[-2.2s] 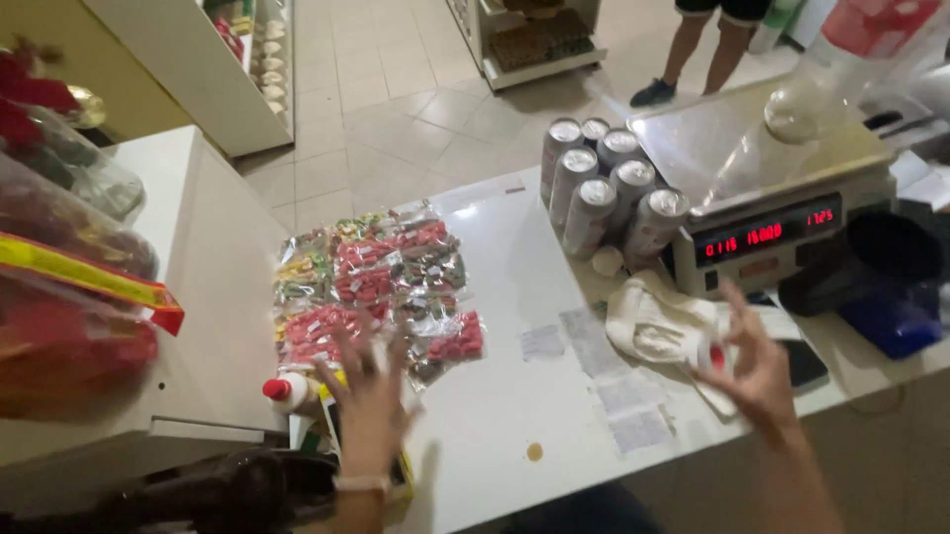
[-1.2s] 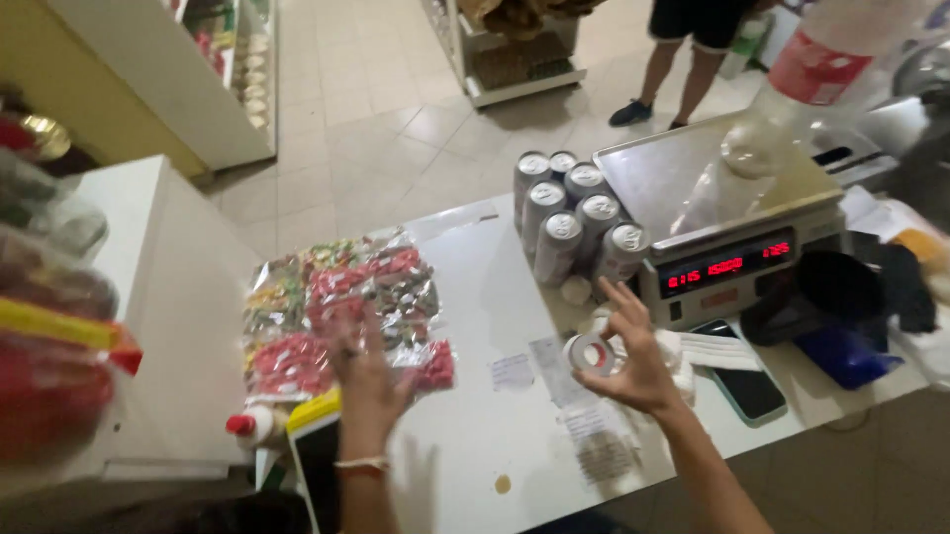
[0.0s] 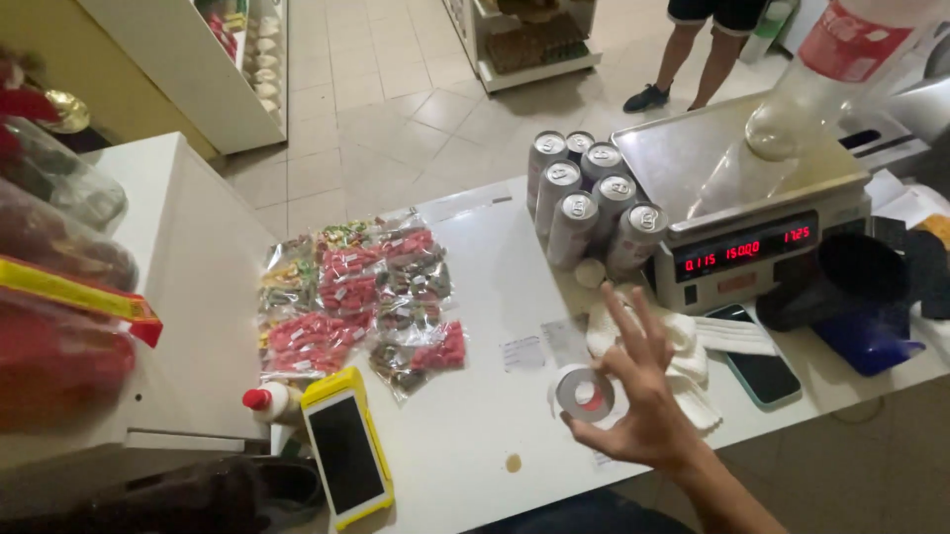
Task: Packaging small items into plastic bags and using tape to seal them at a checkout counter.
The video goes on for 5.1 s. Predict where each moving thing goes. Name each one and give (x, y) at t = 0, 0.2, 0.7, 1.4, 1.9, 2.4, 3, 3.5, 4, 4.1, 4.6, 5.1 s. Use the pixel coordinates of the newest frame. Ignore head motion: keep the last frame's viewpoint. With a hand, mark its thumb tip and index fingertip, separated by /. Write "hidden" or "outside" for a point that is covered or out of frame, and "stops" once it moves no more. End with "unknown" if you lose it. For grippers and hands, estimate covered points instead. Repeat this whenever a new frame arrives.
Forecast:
roll of tape: (585, 395) (599, 365) (610, 369) (555, 375) (550, 366) (550, 355) (546, 361) (543, 364) (544, 362) stops
left hand: (420, 484)/(313, 473) (486, 427)/(379, 376) (491, 409)/(385, 355) (496, 355)/(454, 286) (513, 362)/(476, 297) (483, 419)/(443, 352) (451, 345)/(455, 360) (404, 351)/(359, 362) (413, 338)/(335, 357) (412, 337)/(334, 356) (379, 321)/(292, 319) (386, 286)/(352, 257)
right hand: (568, 410)/(598, 388) (588, 389)/(622, 367) (594, 389)/(623, 369) (546, 387)/(561, 367) (542, 376)/(550, 349) (543, 368)/(550, 338) (541, 371)/(549, 342) (535, 378)/(547, 350) (537, 375)/(549, 345) (539, 373)/(553, 343) stops

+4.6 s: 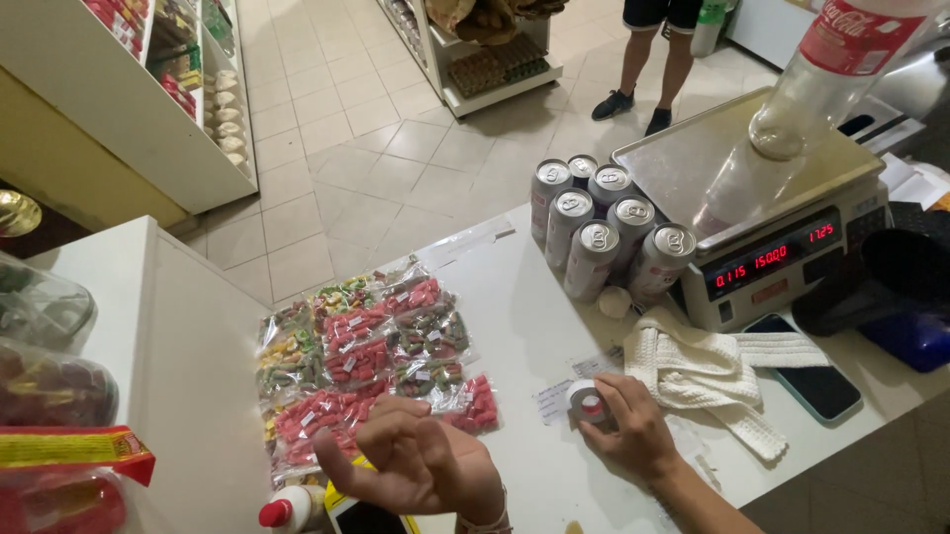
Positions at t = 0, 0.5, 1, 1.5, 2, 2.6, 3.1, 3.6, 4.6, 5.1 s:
roll of tape: (588, 402) (590, 404) (589, 400) (589, 399) (592, 399) (591, 399) (592, 390) (600, 383) (598, 389) (599, 395)
left hand: (417, 421)/(314, 442) (412, 367)/(366, 336) (430, 363)/(383, 329) (440, 365)/(395, 327) (449, 368)/(408, 325) (464, 369)/(425, 325) (609, 399)/(560, 305) (607, 389)/(569, 298) (725, 509)/(725, 492) (482, 365)/(391, 293)
right hand: (582, 417)/(595, 385) (578, 416)/(594, 383) (581, 417)/(594, 383) (582, 415)/(596, 383) (581, 415)/(597, 382) (578, 416)/(598, 382) (595, 408)/(599, 382) (595, 399)/(599, 375) (587, 403)/(603, 373) (591, 411)/(606, 380)

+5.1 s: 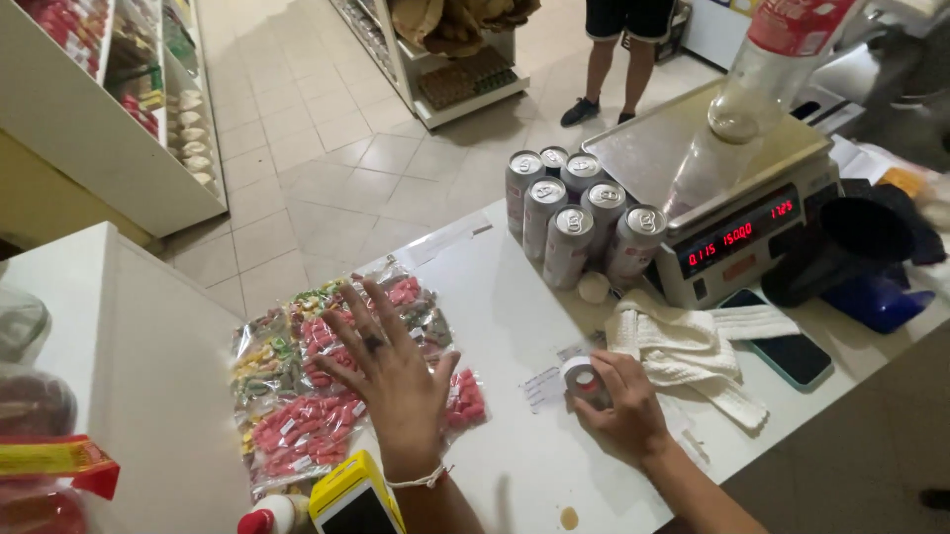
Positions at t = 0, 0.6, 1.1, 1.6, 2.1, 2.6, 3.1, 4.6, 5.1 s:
roll of tape: (582, 377) (584, 372) (582, 376) (579, 374) (528, 334) (507, 326) (411, 289) (418, 306) (500, 288)
left hand: (463, 352)/(366, 280) (478, 321)/(389, 264) (544, 330)/(495, 298) (533, 330)/(483, 294) (517, 311)/(492, 293) (500, 324)/(504, 312) (407, 298)/(414, 285) (428, 302)/(432, 299) (495, 300)/(488, 283)
right hand: (575, 394)/(588, 361) (574, 391)/(589, 356) (577, 391)/(588, 357) (571, 391)/(586, 356) (512, 341)/(530, 333) (489, 347)/(493, 308) (540, 297)/(516, 303) (530, 307)/(511, 314) (529, 307)/(512, 286)

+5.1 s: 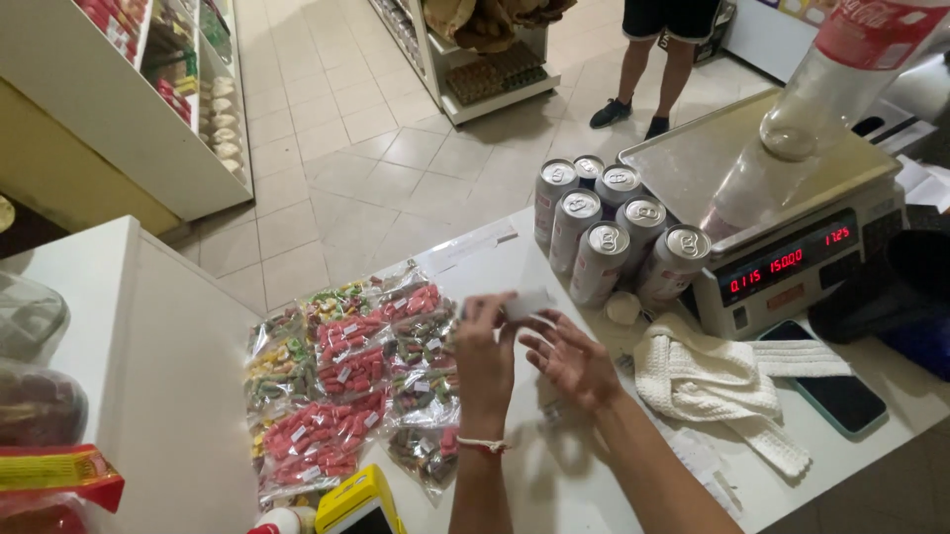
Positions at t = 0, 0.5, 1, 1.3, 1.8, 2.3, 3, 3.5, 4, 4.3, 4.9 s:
roll of tape: (524, 307) (556, 365) (569, 382) stops
silver drink can: (598, 264) (598, 264) (598, 264) (598, 264) (598, 264) (598, 264) (619, 251) (558, 289) (540, 313) (545, 300) (539, 312)
silver drink can: (671, 264) (671, 264) (671, 264) (671, 264) (671, 264) (671, 264) (673, 262) (656, 255) (579, 296) (589, 286) (590, 298)
silver drink can: (641, 228) (641, 228) (641, 228) (641, 228) (641, 228) (641, 228) (641, 228) (641, 228) (641, 228) (641, 228) (618, 224)
left hand: (519, 321)/(512, 302) (529, 389)/(507, 337) (582, 355)/(577, 242) (638, 313)/(629, 188) (669, 263)/(640, 125) (651, 248)/(601, 156) (648, 265)/(624, 208) (575, 306)/(566, 258) (550, 328)/(540, 285) (552, 316)/(549, 256) (572, 223)/(574, 197)
right hand: (554, 328)/(537, 303) (558, 360)/(547, 336) (663, 287)/(678, 209) (674, 293)/(645, 161) (679, 254)/(621, 132) (653, 256)/(596, 152) (677, 286)/(677, 231) (637, 281)/(652, 218) (564, 319)/(560, 268) (582, 316)/(575, 253) (601, 239)/(622, 197)

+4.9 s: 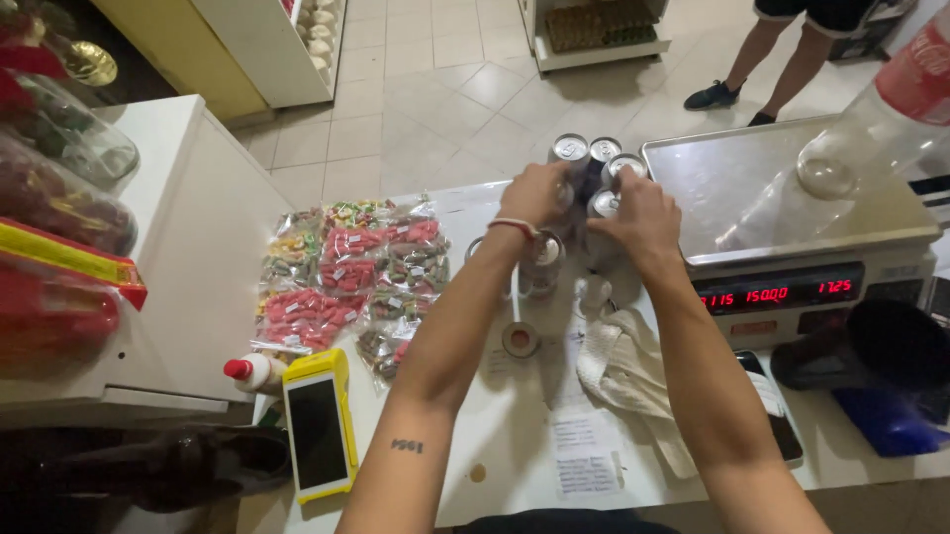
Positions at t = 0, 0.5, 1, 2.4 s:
silver drink can: (558, 200) (488, 219) (481, 228) (481, 228)
silver drink can: (604, 218) (531, 214) hidden (535, 236)
left hand: (563, 205)/(574, 181) (486, 228)/(505, 199) (431, 288)/(397, 177) (232, 361)/(157, 359)
right hand: (580, 227)/(615, 194) (514, 231)/(525, 195) (473, 277)/(477, 166) (922, 336)/outside

